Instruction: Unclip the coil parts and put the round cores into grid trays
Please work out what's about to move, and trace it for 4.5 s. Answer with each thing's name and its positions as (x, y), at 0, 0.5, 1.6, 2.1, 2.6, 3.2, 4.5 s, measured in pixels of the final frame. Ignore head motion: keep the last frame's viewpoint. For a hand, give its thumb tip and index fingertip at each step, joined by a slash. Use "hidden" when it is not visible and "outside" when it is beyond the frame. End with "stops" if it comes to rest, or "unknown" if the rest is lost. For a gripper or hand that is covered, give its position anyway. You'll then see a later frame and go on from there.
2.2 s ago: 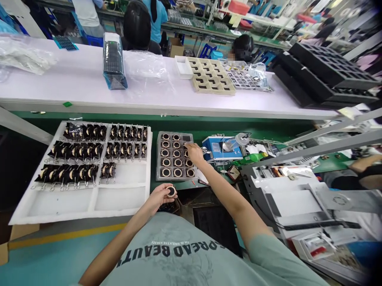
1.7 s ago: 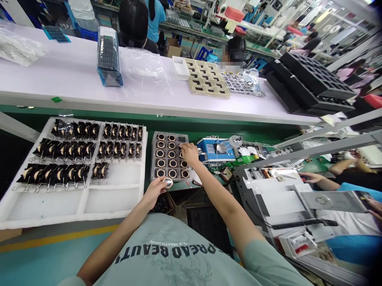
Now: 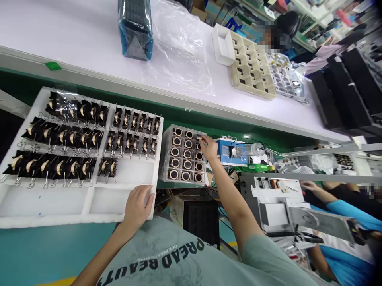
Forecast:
beige grid tray: hidden outside hidden outside (306, 255) (191, 165) (193, 150)
round gold-rimmed core: (200, 139) (209, 129) (209, 129) (209, 129) (209, 129) hidden hidden
round gold-rimmed coil part: (112, 168) (112, 168) (112, 168) (112, 168) (112, 168) (112, 168) (183, 180)
round gold-rimmed coil part: (104, 168) (104, 168) hidden hidden hidden (106, 171) (181, 196)
left hand: (152, 194)/(154, 188) (160, 195)/(161, 188) (241, 225)/(234, 212) (235, 226)/(231, 214) (227, 231)/(226, 211) (129, 193)/(121, 181) (196, 214)/(192, 206)
right hand: (201, 140)/(200, 137) (205, 148)/(203, 144) unknown

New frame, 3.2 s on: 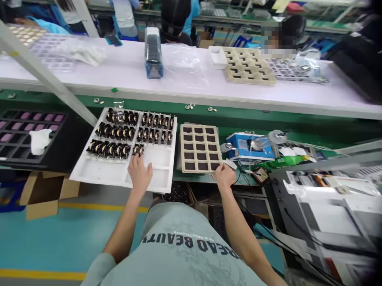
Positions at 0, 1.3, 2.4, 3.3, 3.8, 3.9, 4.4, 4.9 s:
round gold-rimmed coil part: (141, 149) (198, 166) (203, 174) (199, 188) (208, 207) (206, 208) (207, 194) (250, 197)
round gold-rimmed coil part: (137, 150) (191, 164) (206, 174) (205, 186) (214, 197) (212, 197) (210, 197) (230, 192)
left hand: (151, 163)/(146, 155) (197, 169)/(195, 167) (217, 179)/(208, 172) (207, 193)/(204, 180) (212, 208)/(214, 190) (211, 210)/(212, 191) (211, 196)/(210, 192) (227, 185)/(229, 186)
right hand: (221, 166)/(220, 167) (211, 169)/(201, 171) (206, 194)/(201, 194) (219, 182)/(212, 183) (215, 191)/(209, 192) (217, 190)/(211, 193) (216, 201)/(212, 185) (250, 198)/(253, 194)

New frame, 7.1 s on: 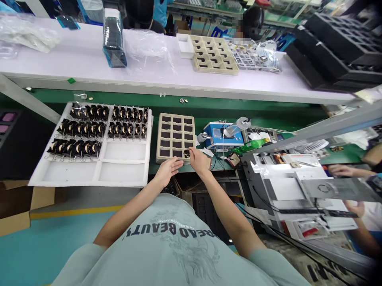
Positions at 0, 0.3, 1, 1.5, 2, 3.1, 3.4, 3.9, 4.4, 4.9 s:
round gold-rimmed coil part: (189, 151) (189, 147) (189, 146) stops
round gold-rimmed coil part: (95, 149) (95, 149) (96, 149) (164, 160) (181, 162) (174, 166) (181, 179) (186, 191) (171, 185) (201, 181)
round gold-rimmed coil part: (88, 148) (88, 148) (87, 149) (157, 160) (172, 161) (167, 164) (175, 177) (182, 183) (162, 183) (194, 183)
left hand: (178, 157)/(180, 160) (157, 172)/(157, 170) (99, 149)/(94, 150) (157, 158)/(157, 159) (181, 164)/(175, 159) (177, 168)/(169, 163) (181, 183)/(175, 173) (184, 191)/(184, 176) (171, 185)/(166, 175) (196, 179)/(198, 179)
right hand: (191, 152)/(187, 148) (193, 147)/(190, 144) (190, 148)/(189, 146) (168, 161)/(162, 163) (184, 165)/(183, 169) (174, 183)/(178, 178) (189, 174)/(184, 174) (187, 177)/(184, 176) (183, 175)/(181, 174) (201, 182)/(201, 178)

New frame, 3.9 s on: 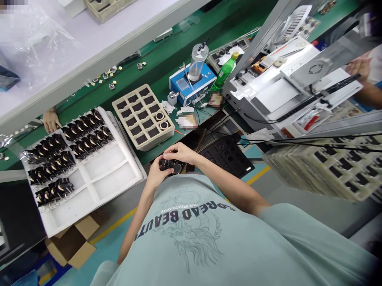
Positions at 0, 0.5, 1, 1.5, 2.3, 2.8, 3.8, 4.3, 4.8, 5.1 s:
round gold-rimmed coil part: (175, 167) (161, 170) (185, 148) (207, 133) (153, 115) stops
round gold-rimmed coil part: (165, 164) (151, 175) (180, 155) (189, 141) (166, 156) (154, 153) (157, 108) (155, 108) (150, 111) (148, 103)
round gold-rimmed coil part: (65, 187) (65, 187) (65, 187) (65, 187) (65, 187) (65, 187) (66, 194) (67, 192) (127, 162) (150, 146)
round gold-rimmed coil part: (57, 191) (57, 191) (57, 191) (57, 191) (57, 191) (57, 191) (57, 199) (58, 198) (117, 163) (142, 151)
left hand: (173, 169)/(166, 156) (159, 171)/(152, 164) (181, 150)/(182, 149) (188, 139)/(186, 139) (162, 151)/(162, 154) (148, 154)/(147, 154) (64, 193)/(58, 196) (65, 193)/(63, 196) (110, 164)/(115, 164) (133, 152)/(139, 151)
right hand: (163, 158)/(164, 158) (164, 156)/(165, 154) (183, 151)/(184, 147) (205, 132)/(205, 132) (153, 114)/(151, 114) (155, 117)/(152, 116) (153, 107)/(153, 106) (151, 113)/(150, 112) (140, 122)/(142, 122) (145, 152)/(152, 155)

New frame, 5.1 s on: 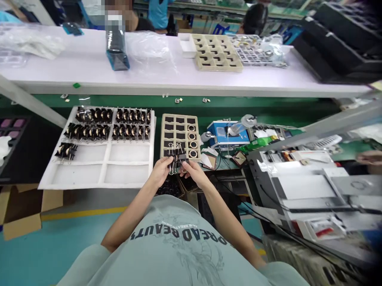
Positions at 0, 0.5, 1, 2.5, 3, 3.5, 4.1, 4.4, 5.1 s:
round gold-rimmed coil part: (181, 160) (190, 166) (190, 167) (189, 192) (173, 190) (206, 182) (227, 178) (206, 138) (191, 122)
round gold-rimmed coil part: (173, 159) (180, 163) (180, 165) (182, 182) (162, 186) (199, 181) (206, 179) (193, 179) (168, 175)
left hand: (175, 157)/(177, 159) (190, 166)/(184, 159) (190, 168)/(186, 165) (187, 192)/(188, 178) (173, 188)/(170, 183) (204, 175)/(207, 179) (209, 171)/(212, 176) (198, 171)/(200, 176) (174, 175)/(172, 173)
right hand: (181, 163)/(181, 169) (187, 177)/(190, 173) (179, 180)/(180, 186) (187, 179)/(185, 179) (181, 177)/(182, 171) (212, 182)/(213, 182) (230, 179)/(229, 175) (209, 139)/(207, 138) (193, 124)/(190, 123)

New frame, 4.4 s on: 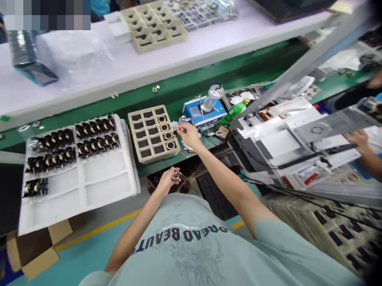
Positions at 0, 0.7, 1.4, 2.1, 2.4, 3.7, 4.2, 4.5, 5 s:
round gold-rimmed coil part: (177, 129) (159, 117) (159, 115) stops
round gold-rimmed coil part: (175, 175) (145, 181) (148, 162) (159, 152) (159, 154) (159, 150) stops
bunch of black-clipped coil parts: (36, 188) (36, 188) (36, 188) (33, 191) (24, 193) (149, 173) (156, 171) (151, 168) (158, 181)
left hand: (175, 166)/(180, 170) (149, 181)/(148, 179) (148, 167)/(146, 152) (45, 191)/(39, 195) (39, 193)/(25, 200) (153, 171)/(151, 166) (161, 171)/(158, 168) (157, 168)/(152, 166) (164, 186)/(160, 175)
right hand: (178, 130)/(176, 130) (160, 119)/(158, 118) (147, 162)/(144, 163) (160, 150)/(158, 150) (158, 158)/(157, 156) (154, 184)/(159, 180) (150, 188)/(158, 194) (158, 190)/(161, 190) (163, 173)/(163, 175)

